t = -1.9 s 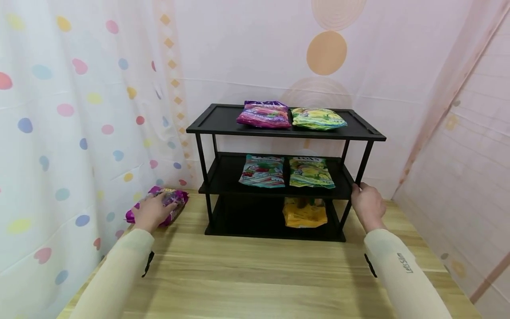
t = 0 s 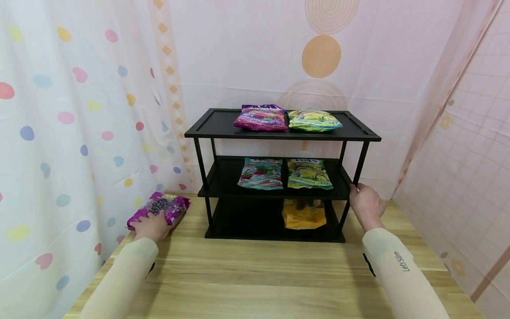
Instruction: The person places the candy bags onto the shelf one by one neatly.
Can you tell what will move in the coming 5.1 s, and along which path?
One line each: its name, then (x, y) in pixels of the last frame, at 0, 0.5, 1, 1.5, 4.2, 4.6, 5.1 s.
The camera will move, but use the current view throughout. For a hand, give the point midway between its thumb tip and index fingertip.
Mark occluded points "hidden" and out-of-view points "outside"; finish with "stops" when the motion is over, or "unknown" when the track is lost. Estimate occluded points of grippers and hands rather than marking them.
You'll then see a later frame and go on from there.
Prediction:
purple blackcurrant gummy candy bag: (159, 210) (162, 213) (165, 217) (168, 223) (170, 225) (170, 225) (173, 229)

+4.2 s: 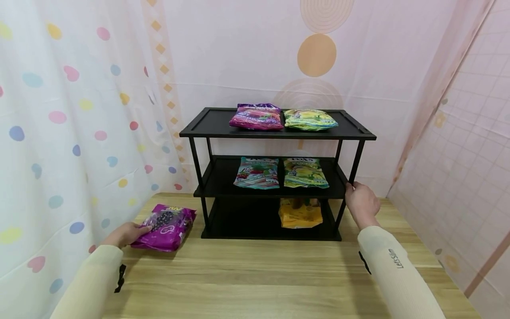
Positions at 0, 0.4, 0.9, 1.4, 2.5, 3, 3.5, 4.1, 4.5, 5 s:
purple blackcurrant gummy candy bag: (166, 226) (166, 225) (169, 230) (171, 231) (171, 227) (169, 219) (166, 211) (162, 199) (176, 201) (197, 210)
left hand: (138, 227) (139, 229) (144, 228) (148, 230) (144, 217) (140, 214) unknown

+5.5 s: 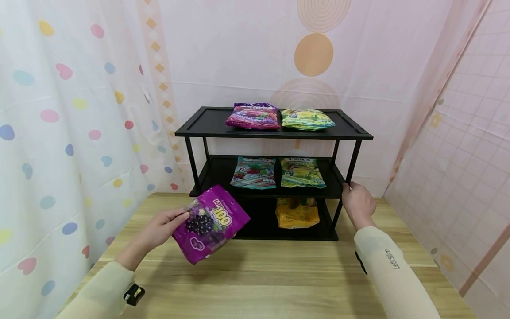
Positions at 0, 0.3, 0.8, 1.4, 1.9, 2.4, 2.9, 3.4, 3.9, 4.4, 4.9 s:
purple blackcurrant gummy candy bag: (210, 223) (216, 229) (223, 241) (231, 239) (233, 231) (240, 229) (245, 225) stops
left hand: (180, 215) (189, 217) (203, 223) (206, 226) (210, 216) (215, 219) (217, 218) (213, 216) (226, 221) (234, 237) (227, 242)

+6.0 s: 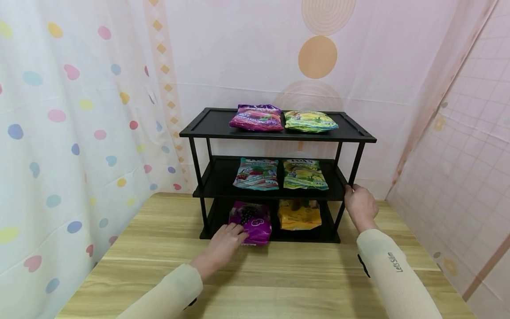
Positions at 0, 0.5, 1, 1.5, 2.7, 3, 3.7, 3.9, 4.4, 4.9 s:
purple blackcurrant gummy candy bag: (250, 222) (250, 222) (250, 222) (253, 219) (255, 217) stops
left hand: (233, 237) (231, 249) (231, 252) (235, 252) (241, 246) (241, 244) (243, 240) (244, 239) (243, 240) (241, 243)

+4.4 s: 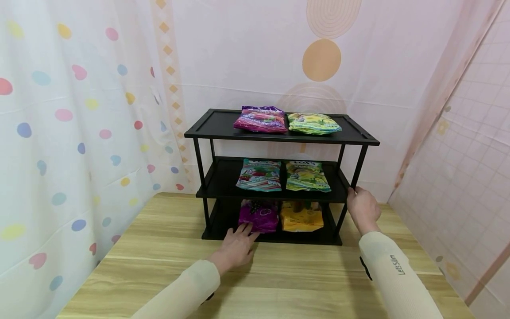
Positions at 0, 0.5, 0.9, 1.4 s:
left hand: (245, 240) (243, 244) (236, 246) (221, 245)

